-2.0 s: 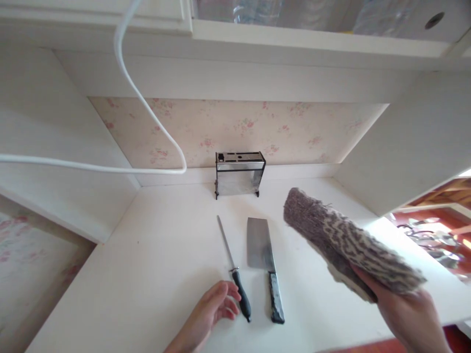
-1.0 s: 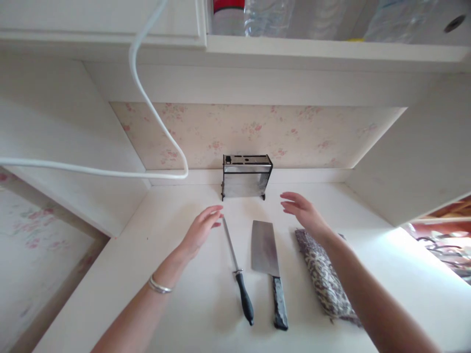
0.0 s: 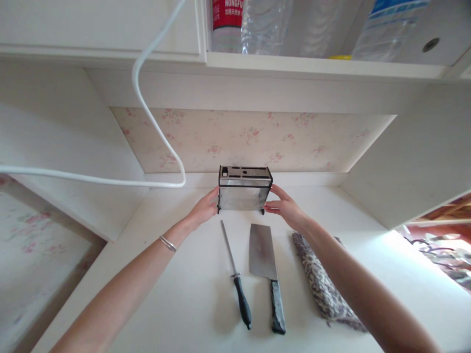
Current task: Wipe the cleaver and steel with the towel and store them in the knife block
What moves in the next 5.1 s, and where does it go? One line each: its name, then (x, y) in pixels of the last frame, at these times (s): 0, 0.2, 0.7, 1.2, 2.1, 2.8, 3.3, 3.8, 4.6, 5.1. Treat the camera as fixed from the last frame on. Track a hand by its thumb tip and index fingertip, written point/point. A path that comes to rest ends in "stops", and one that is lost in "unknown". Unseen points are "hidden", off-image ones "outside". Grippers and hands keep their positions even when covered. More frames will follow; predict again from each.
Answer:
cleaver: (267, 271) (267, 271) (267, 271) (265, 267) hidden (273, 163) (259, 165) (265, 172) stops
left hand: (215, 213)/(219, 187) (209, 222)/(217, 193) (204, 234)/(207, 218) (219, 263)/(222, 261) (216, 268)/(220, 266) (215, 269)/(220, 268) (214, 268)/(220, 267) (214, 269)/(221, 269) (237, 284)/(250, 283) (247, 288)/(252, 296)
right hand: (266, 204)/(266, 186) (269, 211)/(268, 191) (279, 257)/(270, 253) (270, 304)/(273, 318) unknown

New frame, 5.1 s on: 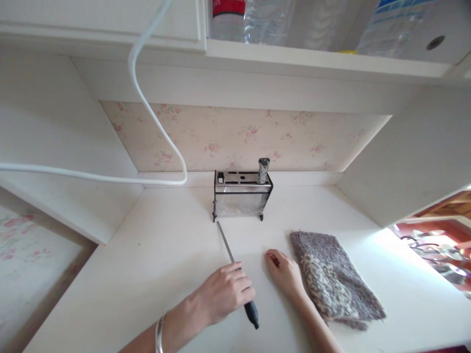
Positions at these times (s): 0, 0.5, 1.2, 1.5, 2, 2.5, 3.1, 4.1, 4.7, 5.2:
black-handled honing steel: (237, 273) (210, 182) (219, 132) (231, 128) (239, 128) (240, 127) (241, 129) (242, 131) (248, 144) (242, 164)
left hand: (247, 291)/(251, 298) (200, 154)/(200, 158) (223, 109)/(208, 111) (239, 106)/(225, 106) (250, 107)/(238, 106) (251, 104)/(240, 102) (253, 109)/(242, 106) (254, 114)/(244, 110) (260, 132)/(252, 128) (249, 165)/(245, 159)

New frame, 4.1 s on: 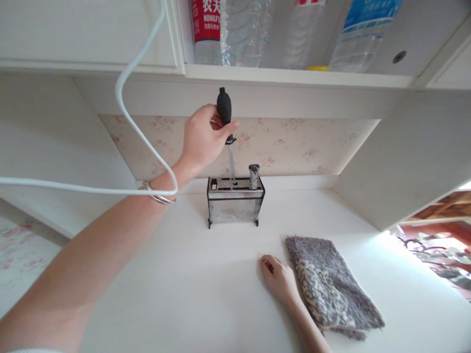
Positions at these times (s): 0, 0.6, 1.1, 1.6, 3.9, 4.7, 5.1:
steel and black knife block: (235, 202) (235, 202) (235, 202) (235, 202) (300, 192) (293, 194) (293, 194)
cleaver: (254, 177) (254, 177) (254, 177) (254, 177) (329, 169) (321, 170) (321, 170)
black-handled honing steel: (230, 141) (238, 153) (235, 172) (236, 174) (311, 166) (306, 167) (306, 167)
left hand: (236, 126)/(228, 123) (246, 142)/(239, 138) (240, 172)/(235, 166) (240, 180)/(235, 174) (282, 213)/(280, 192) (212, 269)/(217, 265) (211, 264)/(214, 263)
right hand: (265, 261)/(261, 263) (265, 262)/(261, 263) (264, 262)/(261, 263) (264, 262)/(261, 263) (323, 193)/(333, 181) (316, 267)/(314, 252) (240, 266)/(237, 255)

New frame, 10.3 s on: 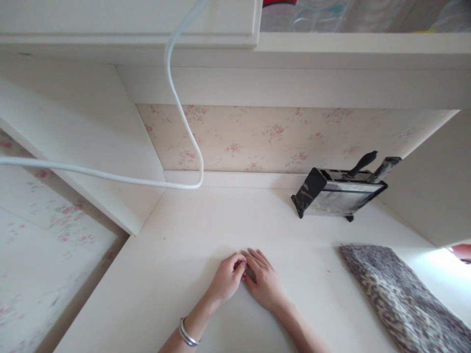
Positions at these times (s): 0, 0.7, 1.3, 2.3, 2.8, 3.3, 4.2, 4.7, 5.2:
steel and black knife block: (339, 194) (339, 194) (339, 194) (339, 194) (339, 194) (340, 198) (271, 194) (252, 196) (251, 197)
cleaver: (385, 169) (385, 169) (385, 169) (385, 169) (385, 169) (383, 176) (303, 172) (277, 172) (276, 172)
black-handled honing steel: (361, 164) (361, 164) (361, 164) (361, 164) (361, 164) (358, 167) (281, 165) (258, 166) (260, 167)
left hand: (246, 262)/(250, 264) (246, 262)/(251, 265) (247, 263)/(251, 265) (250, 262)/(253, 266) (295, 225)/(298, 221) (327, 206)/(318, 191) (258, 206)/(252, 183) (228, 202)/(226, 191) (259, 179)/(254, 170)
right hand: (246, 274)/(239, 256) (246, 273)/(239, 256) (246, 274)/(239, 256) (254, 270)/(246, 262) (386, 204)/(386, 200) (387, 190)/(377, 192) unknown

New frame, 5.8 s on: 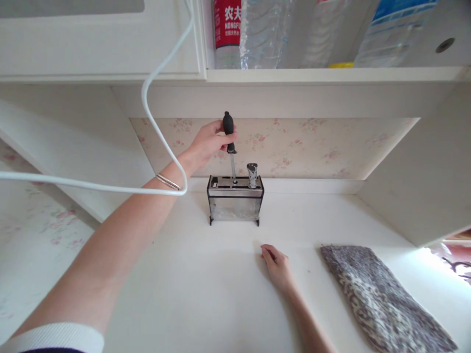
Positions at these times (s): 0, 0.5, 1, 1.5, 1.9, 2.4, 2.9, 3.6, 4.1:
cleaver: (252, 176) (252, 176) (252, 176) (252, 176) (253, 177) (245, 178) (229, 178) (163, 275) (160, 283)
black-handled honing steel: (232, 150) (228, 143) (171, 229) (145, 278) (134, 287) (130, 288) (128, 289) (122, 288) (123, 287)
left hand: (239, 140)/(239, 134) (235, 133)/(227, 117) (168, 257)/(156, 259) (138, 318)/(148, 309) (138, 321)/(141, 312) (132, 324)/(137, 307) (132, 322)/(136, 302) (125, 319)/(131, 299) (126, 319)/(131, 303)
right hand: (265, 249)/(260, 249) (265, 250)/(260, 250) (260, 247)/(258, 248) (255, 191)/(262, 183) (246, 186)/(254, 186) unknown

